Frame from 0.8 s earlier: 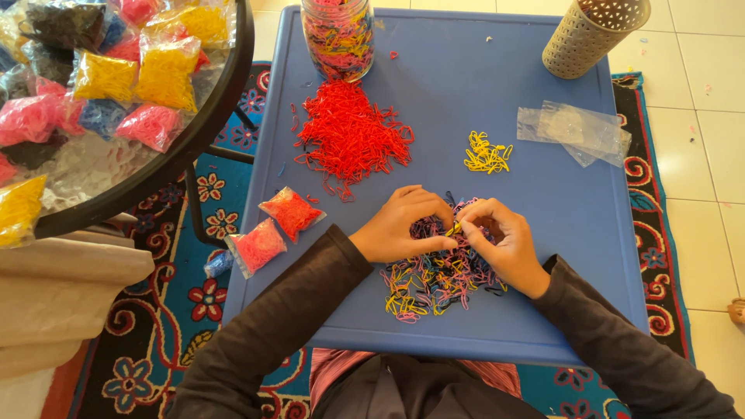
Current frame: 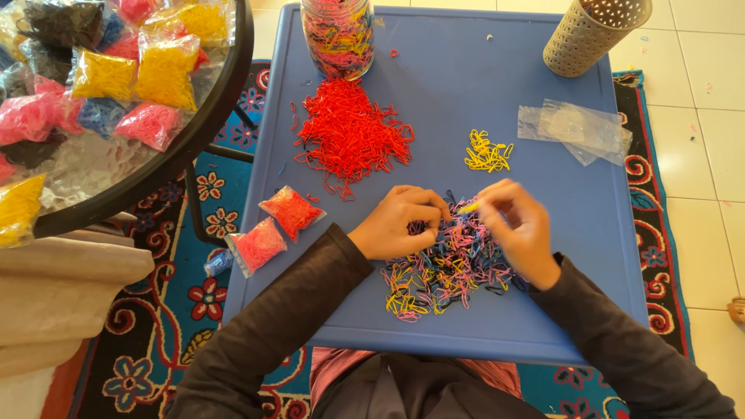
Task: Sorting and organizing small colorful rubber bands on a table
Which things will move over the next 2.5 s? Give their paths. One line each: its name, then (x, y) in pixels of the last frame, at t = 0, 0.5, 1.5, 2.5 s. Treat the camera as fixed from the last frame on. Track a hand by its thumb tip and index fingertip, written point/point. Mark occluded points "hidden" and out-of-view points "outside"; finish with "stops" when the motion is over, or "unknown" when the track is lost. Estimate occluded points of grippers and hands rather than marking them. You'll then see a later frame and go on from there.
left hand: (437, 229)/(429, 239) (456, 244)/(448, 223) (455, 234)/(449, 232) (445, 240)/(448, 229)
right hand: (478, 205)/(479, 206) (467, 217)/(465, 219) (463, 228)/(463, 227) (468, 228)/(475, 229)

